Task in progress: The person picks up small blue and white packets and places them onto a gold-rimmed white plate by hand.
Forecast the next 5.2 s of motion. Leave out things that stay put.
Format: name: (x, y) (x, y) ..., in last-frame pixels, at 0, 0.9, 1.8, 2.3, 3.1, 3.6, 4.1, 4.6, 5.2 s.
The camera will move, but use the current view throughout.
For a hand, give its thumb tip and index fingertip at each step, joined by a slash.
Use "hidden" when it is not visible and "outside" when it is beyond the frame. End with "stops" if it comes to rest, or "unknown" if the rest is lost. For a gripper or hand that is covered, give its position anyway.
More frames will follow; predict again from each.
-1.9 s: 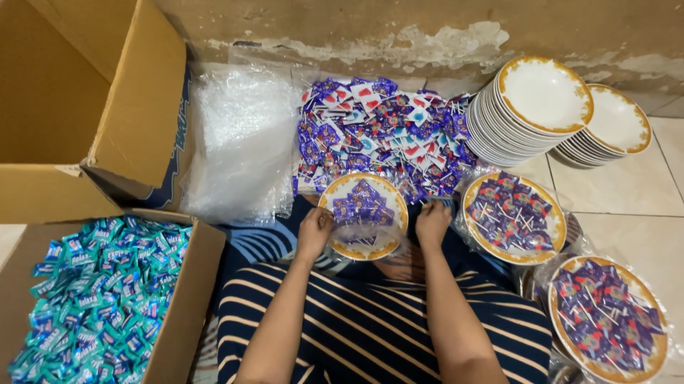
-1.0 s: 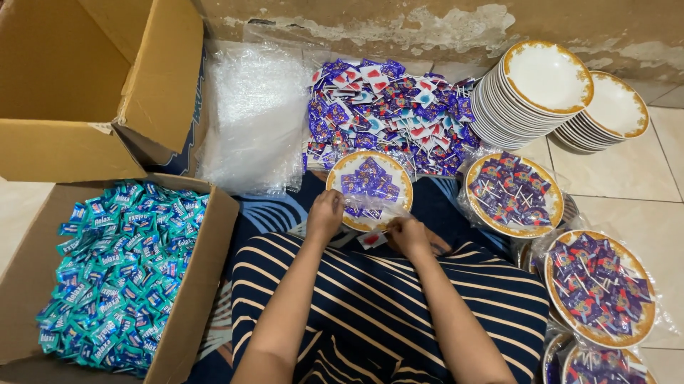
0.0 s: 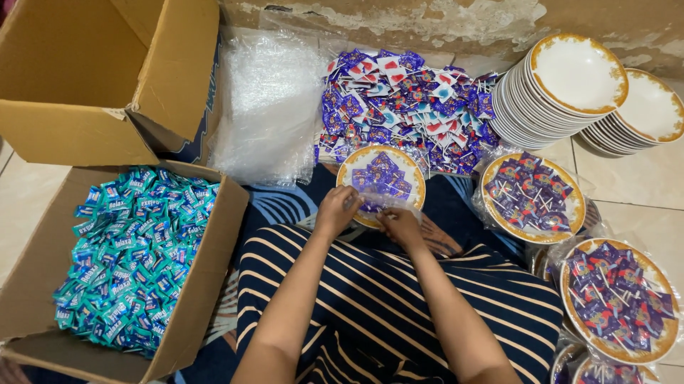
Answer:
purple lollipop packet: hidden hidden hidden (437, 168) (375, 227) (369, 202) (371, 211) hidden hidden
left hand: (361, 203)/(357, 199) (358, 198)/(354, 191) (361, 197)/(358, 188) (359, 194)/(361, 190) (379, 218)/(381, 206) (366, 206)/(358, 195) (354, 205)/(350, 195) (360, 201)/(354, 196) (349, 164)/(340, 153)
right hand: (377, 215)/(379, 214) (430, 181)/(426, 176) (430, 176)/(436, 163) (434, 171)/(438, 165) (379, 227)/(378, 216) (372, 226)/(368, 217) (374, 227)/(372, 225) (357, 195)/(362, 203) (400, 149)/(396, 144)

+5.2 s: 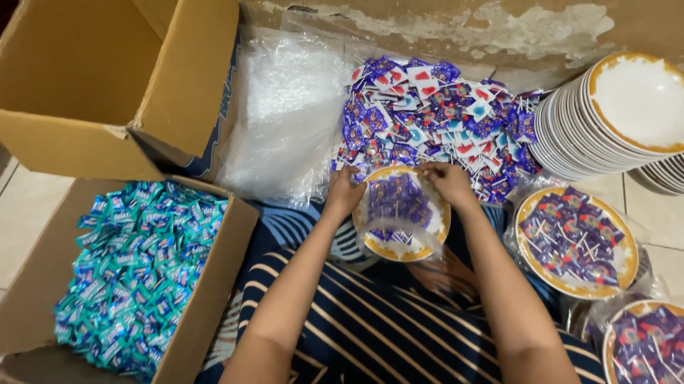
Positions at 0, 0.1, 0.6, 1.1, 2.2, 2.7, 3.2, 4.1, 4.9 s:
purple lollipop packet: hidden hidden (429, 153) (427, 193) (406, 233) hidden hidden hidden hidden
purple lollipop packet: hidden hidden (357, 148) (357, 174) (368, 217) (368, 218) (369, 217) (382, 229) (403, 239)
left hand: (366, 186)/(357, 173) (368, 171)/(358, 159) (365, 154)/(355, 143) (355, 190)/(359, 179) (362, 226)/(360, 205) (365, 226)/(365, 212) (365, 225)/(365, 210) (375, 223)/(375, 215) (382, 244)/(383, 228)
right hand: (424, 175)/(420, 168) (420, 168)/(413, 158) (424, 161)/(424, 148) (449, 198)/(437, 195) (417, 239)/(424, 238) (410, 235)/(413, 240) (411, 244)/(418, 253) (402, 241)/(394, 236) (412, 262)/(411, 260)

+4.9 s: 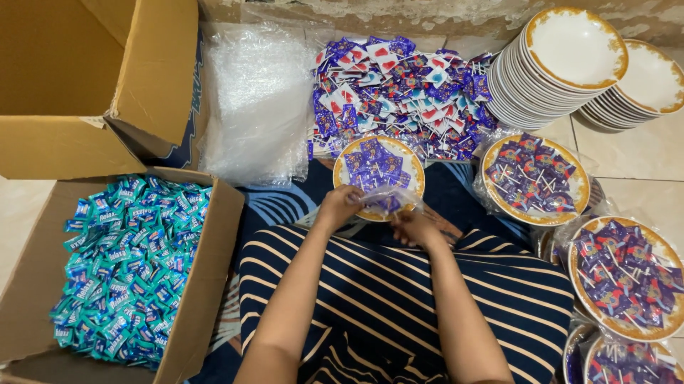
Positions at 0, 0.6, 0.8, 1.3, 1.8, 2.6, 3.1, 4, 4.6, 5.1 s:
purple lollipop packet: hidden hidden hidden (331, 143) (370, 191) (369, 215) (367, 201) hidden hidden hidden
left hand: (363, 207)/(362, 193) (351, 190)/(350, 186) (340, 171)/(336, 163) (330, 149)/(330, 140) (355, 198)/(368, 189) (355, 207)/(351, 191) (354, 198)/(351, 197) (358, 188)/(355, 171) (342, 125)/(337, 102) (349, 124)/(350, 95)
right hand: (394, 222)/(393, 221) (391, 198)/(389, 200) (396, 195)/(389, 199) (385, 191)/(384, 193) (379, 189)/(377, 193) (376, 223)/(375, 219) (365, 210)/(369, 201) (358, 216)/(359, 208) (429, 137)/(433, 124) (421, 129)/(435, 101)

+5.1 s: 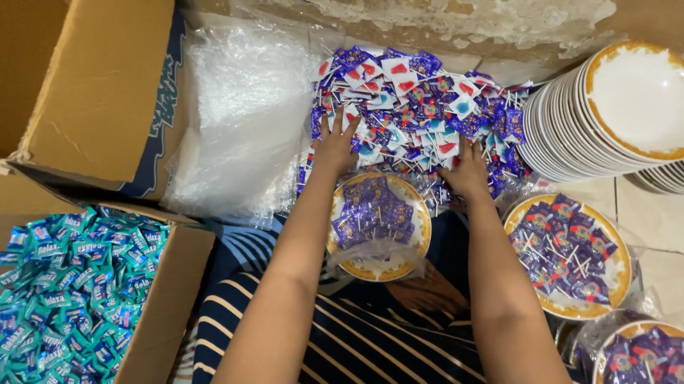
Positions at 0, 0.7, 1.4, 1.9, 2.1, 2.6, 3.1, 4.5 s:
purple lollipop packet: hidden (445, 213) (448, 227) (452, 243) (408, 267) (392, 281) (388, 277) hidden
purple and white lollipop packet with red candy: hidden hidden (327, 232) (323, 241) (320, 238) (319, 228) (320, 231) (341, 280)
left hand: (353, 154)/(358, 120) (320, 181)/(326, 176) (315, 229)/(318, 219) (316, 236)/(311, 217) (311, 233)/(295, 211) (305, 225)/(305, 214) (307, 228)/(303, 218) (348, 269)/(350, 255)
right hand: (438, 170)/(459, 138) (456, 215)/(445, 205) (447, 239)/(451, 237) (453, 252)/(465, 242) (421, 266)/(420, 259) (408, 291)/(408, 285) (401, 307)/(395, 296) (363, 273)/(357, 269)

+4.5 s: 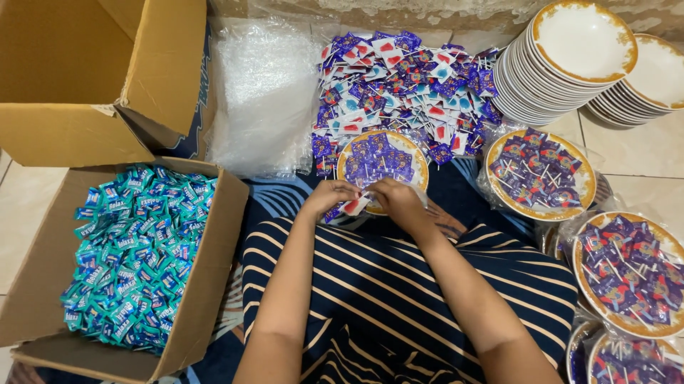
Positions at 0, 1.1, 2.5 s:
purple lollipop packet: (324, 166) (338, 169) (341, 198)
left hand: (359, 196)/(360, 187) (332, 172)/(329, 166) (343, 209)/(338, 196)
right hand: (371, 192)/(367, 190) (388, 199)/(385, 196) (403, 204)/(399, 204)

